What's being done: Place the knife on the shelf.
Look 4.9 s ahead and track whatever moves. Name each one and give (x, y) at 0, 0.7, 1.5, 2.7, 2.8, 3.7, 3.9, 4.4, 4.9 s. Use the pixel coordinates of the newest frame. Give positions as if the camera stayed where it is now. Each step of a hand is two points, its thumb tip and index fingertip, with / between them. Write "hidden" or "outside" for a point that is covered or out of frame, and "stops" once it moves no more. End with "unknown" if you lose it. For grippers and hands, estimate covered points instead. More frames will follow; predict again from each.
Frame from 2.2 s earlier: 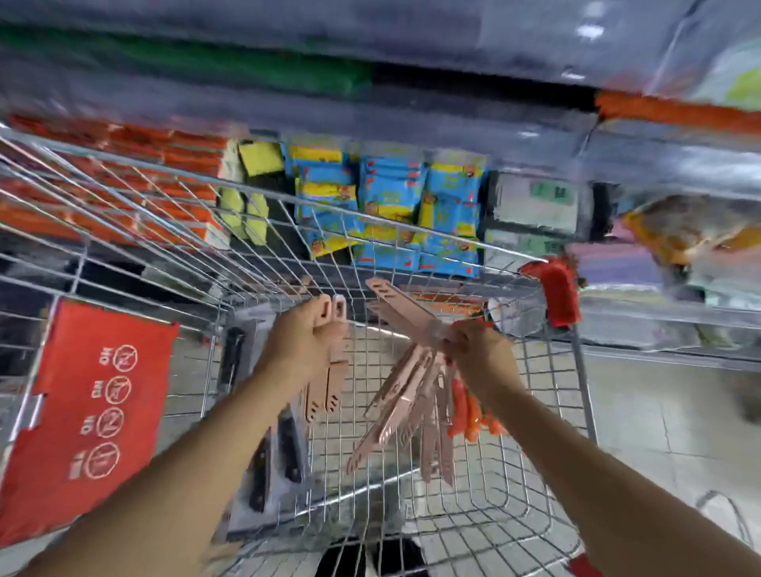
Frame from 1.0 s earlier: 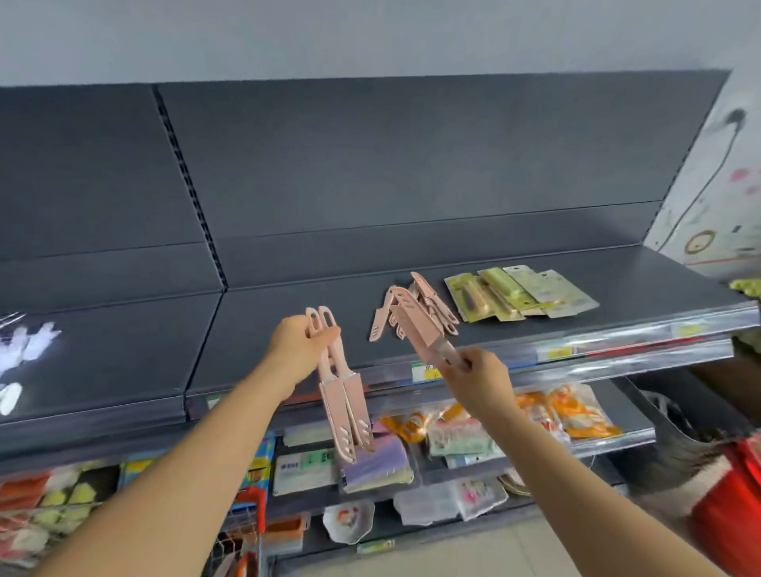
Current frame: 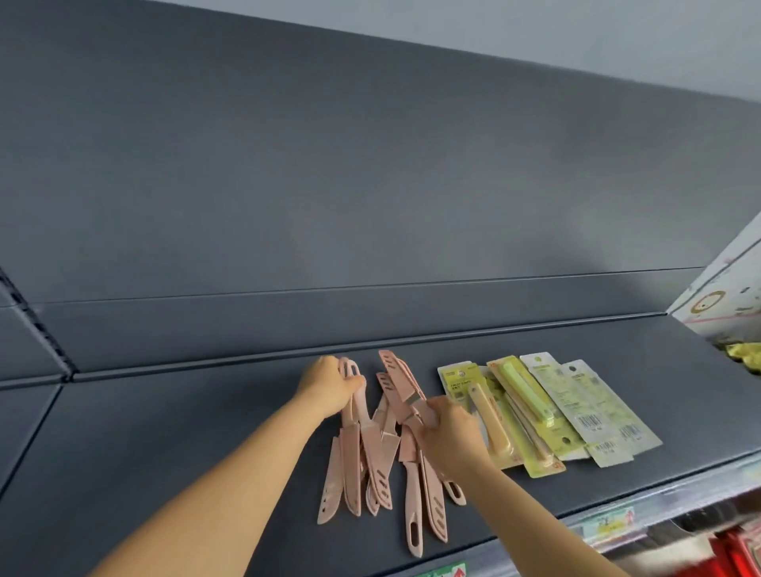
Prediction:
bunch of pink sheathed knives: (360, 440) (362, 457) stops
bunch of pink sheathed knives: (408, 396) (384, 405) stops
left hand: (360, 375)/(348, 378) (267, 512)/(255, 466) unknown
right hand: (419, 418)/(423, 401) (392, 499)/(372, 475) unknown

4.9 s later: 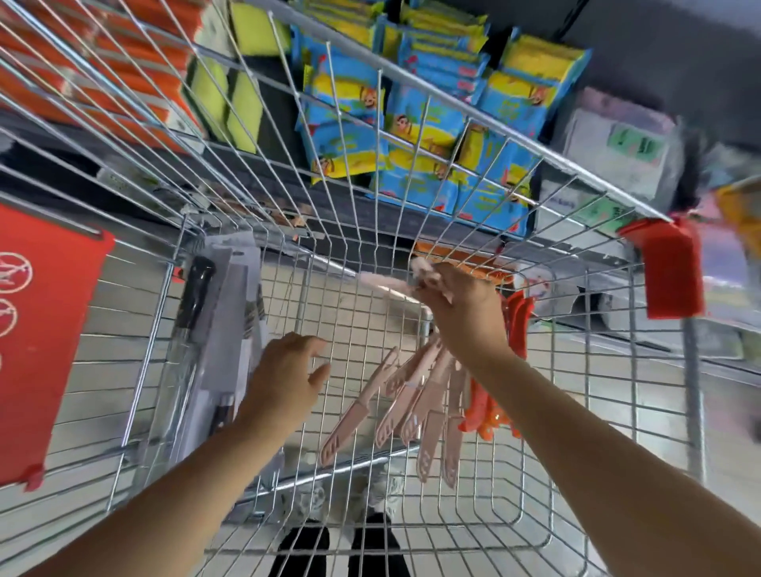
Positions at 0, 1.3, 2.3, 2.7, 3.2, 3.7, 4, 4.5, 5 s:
pink sheathed knife: (360, 407) (386, 330) hidden hidden hidden outside outside hidden hidden
bunch of pink sheathed knives: (416, 285) (580, 341) hidden hidden hidden outside outside outside outside
left hand: (328, 360)/(325, 339) (441, 276)/(436, 269) unknown
right hand: (413, 286)/(420, 283) (614, 298)/(638, 324) unknown

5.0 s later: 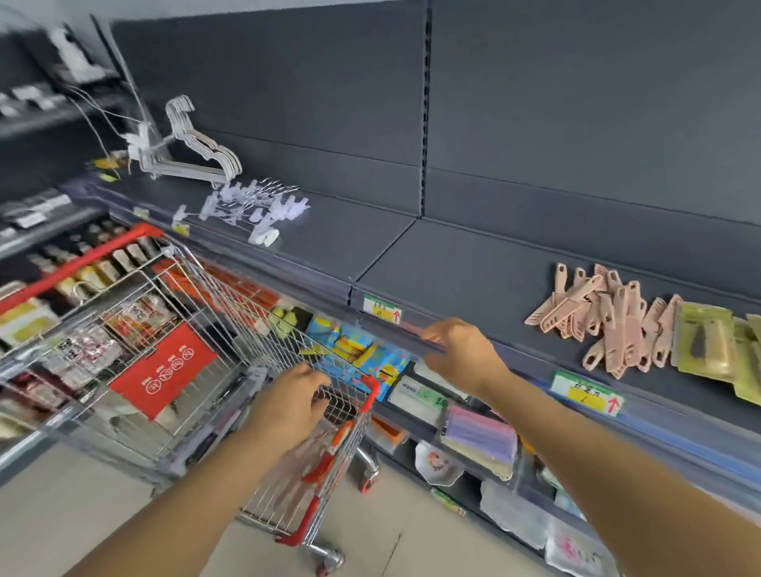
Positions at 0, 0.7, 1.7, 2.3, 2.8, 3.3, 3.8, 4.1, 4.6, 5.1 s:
pair of pink sheathed knives: hidden hidden hidden hidden hidden (307, 423) (320, 442) (328, 445) (327, 452) (326, 456)
left hand: (329, 391)/(332, 373) (105, 428)/(119, 409) (225, 379)/(234, 369) (250, 423)/(255, 413) (245, 434)/(252, 421) (247, 408)/(249, 404) (285, 450)/(293, 441) (315, 455)/(315, 439) (319, 457)/(317, 442) (309, 456)/(313, 448)
right hand: (427, 353)/(423, 331) (224, 398)/(232, 379) (288, 391)/(296, 384) (305, 442)/(303, 437) (300, 447)/(301, 434) (310, 425)/(310, 430) (322, 434)/(318, 446) (333, 442)/(326, 449) (332, 449)/(323, 458) (329, 452)/(322, 463)

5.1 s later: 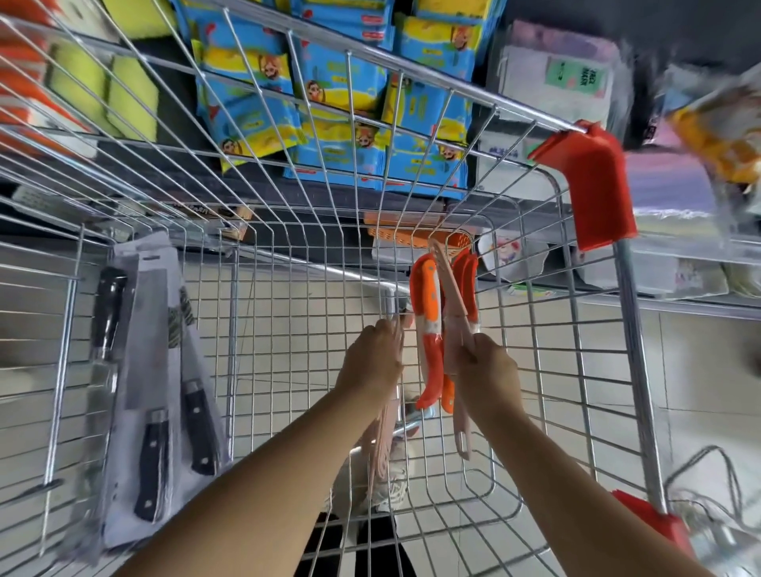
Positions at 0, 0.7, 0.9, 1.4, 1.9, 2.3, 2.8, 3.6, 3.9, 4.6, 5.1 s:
bunch of pink sheathed knives: (383, 410) (275, 349) (157, 325) hidden hidden hidden hidden hidden hidden hidden hidden
pair of pink sheathed knives: (455, 343) (426, 315) (491, 263) hidden hidden hidden hidden hidden hidden hidden hidden
left hand: (397, 350)/(393, 333) (286, 284)/(284, 266) (185, 215)/(180, 204) unknown
right hand: (459, 334)/(454, 358) (427, 298)/(420, 330) (474, 251)/(476, 339) unknown

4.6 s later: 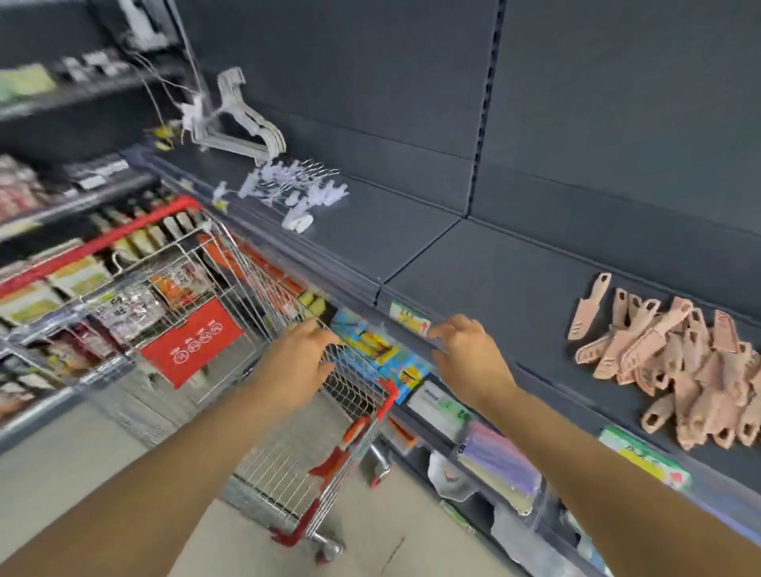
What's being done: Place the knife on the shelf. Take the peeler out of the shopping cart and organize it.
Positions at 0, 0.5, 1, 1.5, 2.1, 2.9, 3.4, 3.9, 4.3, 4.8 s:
pair of orange and white peelers: (341, 449) (341, 449) (341, 449) (341, 449) (341, 449) (337, 438) (338, 432) (322, 424) (300, 426) (274, 377)
bunch of orange and red peelers: hidden (352, 461) (352, 461) (352, 461) (352, 461) (349, 458) (344, 449) (345, 455) (337, 451) (307, 407)
left hand: (340, 356)/(341, 329) (162, 400)/(174, 374) (143, 381)/(153, 361) (202, 346)/(211, 332) (268, 392)/(281, 382) (322, 442)/(326, 432) (322, 446)/(327, 430) (311, 439)/(313, 429) (291, 439)/(294, 438) (267, 393)/(276, 392)
right hand: (447, 349)/(427, 330) (281, 392)/(274, 375) (258, 386)/(257, 372) (293, 363)/(297, 356) (324, 420)/(342, 421) (329, 456)/(339, 469) (335, 449)/(330, 463) (323, 457)/(331, 463) (314, 455)/(318, 459) (285, 425)/(286, 421)

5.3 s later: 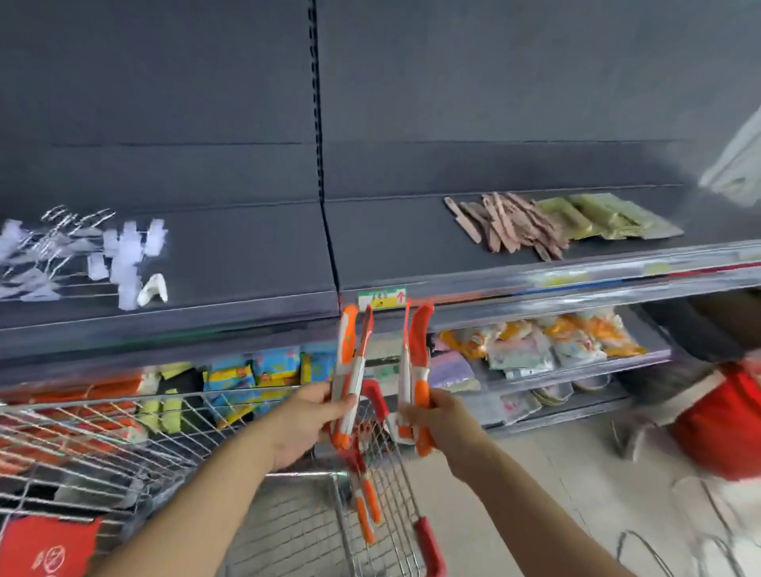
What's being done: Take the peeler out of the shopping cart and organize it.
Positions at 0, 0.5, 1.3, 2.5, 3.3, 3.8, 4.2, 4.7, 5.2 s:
pair of orange and white peelers: (351, 375) (649, 295) (673, 184) (717, 189) (756, 184) hidden hidden hidden hidden
bunch of orange and red peelers: (416, 376) (705, 301) (746, 196) (732, 190) outside hidden hidden hidden hidden
left hand: (355, 400)/(363, 394) (633, 315)/(641, 322) (670, 197)/(666, 201) (681, 201)/(655, 207) (590, 259)/(575, 249) (516, 481)/(497, 474) (391, 553)/(368, 546) (210, 505)/(182, 495) (180, 475)/(170, 467)
right hand: (399, 412)/(402, 415) (683, 333)/(684, 332) (726, 216)/(729, 218) (711, 205)/(715, 209) (629, 201)/(610, 193) (531, 346)/(502, 335) (416, 387)/(388, 379) (287, 385)/(268, 380) (293, 411)/(289, 396)

